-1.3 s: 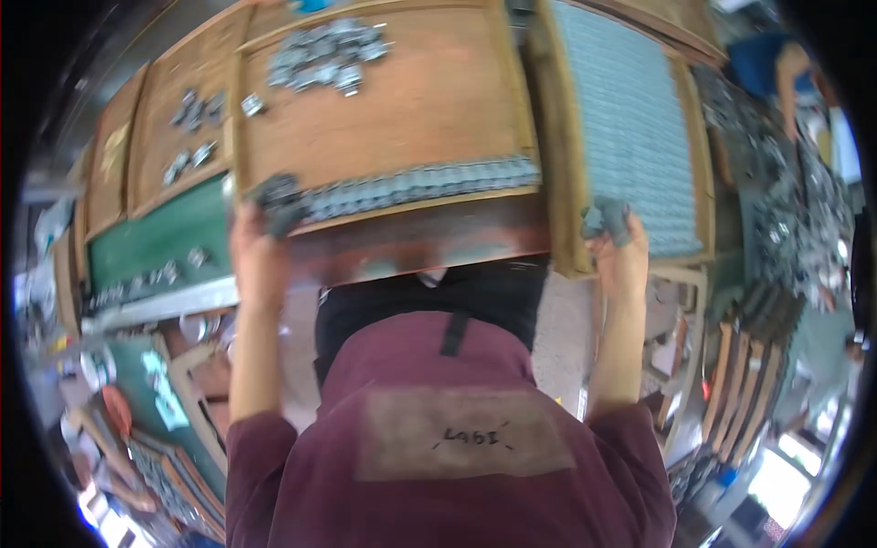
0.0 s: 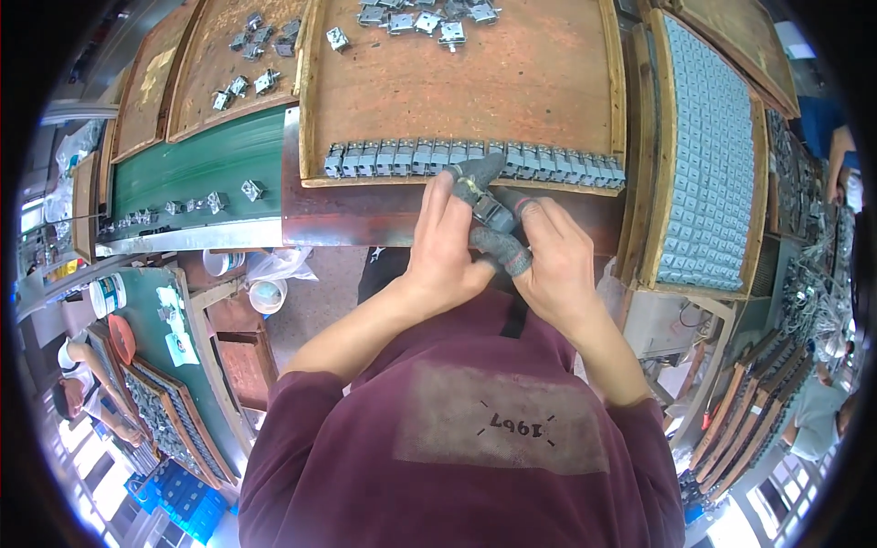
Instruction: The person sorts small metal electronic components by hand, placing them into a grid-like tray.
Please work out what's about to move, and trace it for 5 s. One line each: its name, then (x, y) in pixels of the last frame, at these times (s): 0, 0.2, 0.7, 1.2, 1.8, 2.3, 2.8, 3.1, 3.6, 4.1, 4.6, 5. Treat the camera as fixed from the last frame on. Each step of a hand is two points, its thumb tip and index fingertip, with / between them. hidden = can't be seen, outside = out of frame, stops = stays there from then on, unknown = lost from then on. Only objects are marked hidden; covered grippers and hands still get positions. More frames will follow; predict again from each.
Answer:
small metal switch component: (485, 207) (492, 224) (318, 160) (315, 150) (322, 157) stops
small metal switch component: (251, 189) (251, 189) (251, 189) (251, 189) (251, 189) (245, 186) (511, 215) (555, 218) (604, 246) (619, 131) (617, 138) (613, 141)
gray metal cover: hidden hidden hidden hidden (740, 287) (683, 230) (544, 222) (554, 219) hidden hidden hidden hidden
left hand: (499, 237)/(495, 169) (505, 257)/(506, 184) (350, 182)/(347, 138) (288, 169)/(323, 139) (255, 173)/(248, 167) (275, 181)/(279, 170) (490, 229)/(502, 185) (527, 238)/(544, 188) (566, 267)/(592, 205) (578, 151)/(590, 125) (579, 157)/(584, 135) (529, 121)/(529, 92)
right hand: (500, 232)/(515, 195) (484, 255)/(504, 226) (574, 222)/(576, 195) (747, 281)/(747, 275) (746, 287)/(748, 284) (686, 218)/(688, 202) (532, 237)/(561, 204) (556, 227)/(569, 203) (556, 261)/(572, 242) (710, 191)/(701, 186) (743, 109)/(747, 115) (757, 102)/(757, 105)

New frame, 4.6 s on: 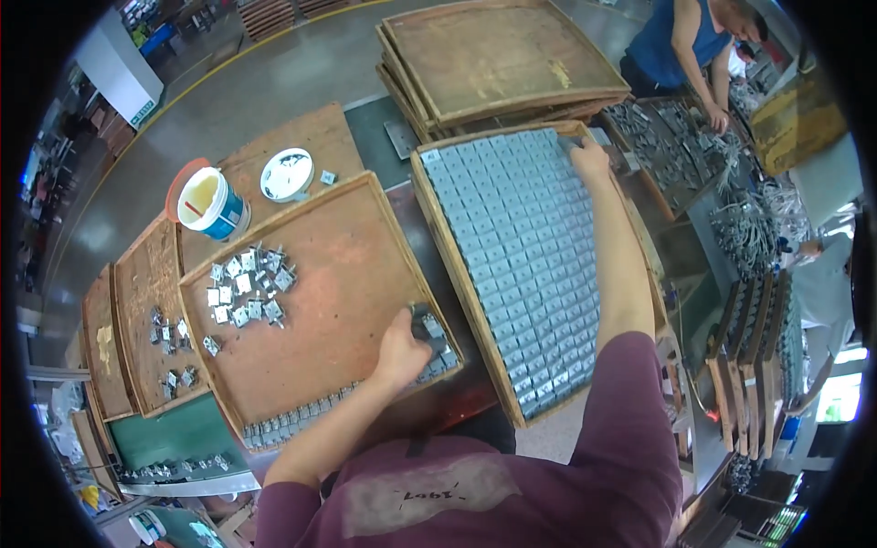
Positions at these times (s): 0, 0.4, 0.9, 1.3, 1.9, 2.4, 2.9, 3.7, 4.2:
small metal switch component: (211, 345) (211, 345) (213, 344) (252, 355) (365, 423) (393, 402) (408, 411) (413, 337) (425, 345)
gray metal cover: hidden (567, 127) (493, 261) (446, 356) (405, 406) (415, 390) hidden hidden hidden
left hand: (425, 341)/(421, 316) (365, 348)/(352, 323) (224, 348)/(211, 352) (267, 357)/(261, 342) (380, 425)/(370, 391) (402, 414)/(395, 377) (436, 426)/(413, 381) (413, 354)/(415, 325) (262, 408)/(253, 390)
right hand: (562, 143)/(572, 142) (572, 120)/(576, 120) (486, 245)/(480, 233) (440, 348)/(440, 324) (410, 414)/(409, 395) (422, 395)/(419, 381) (412, 425)/(416, 392) (569, 146)/(572, 141) (562, 143)/(564, 130)

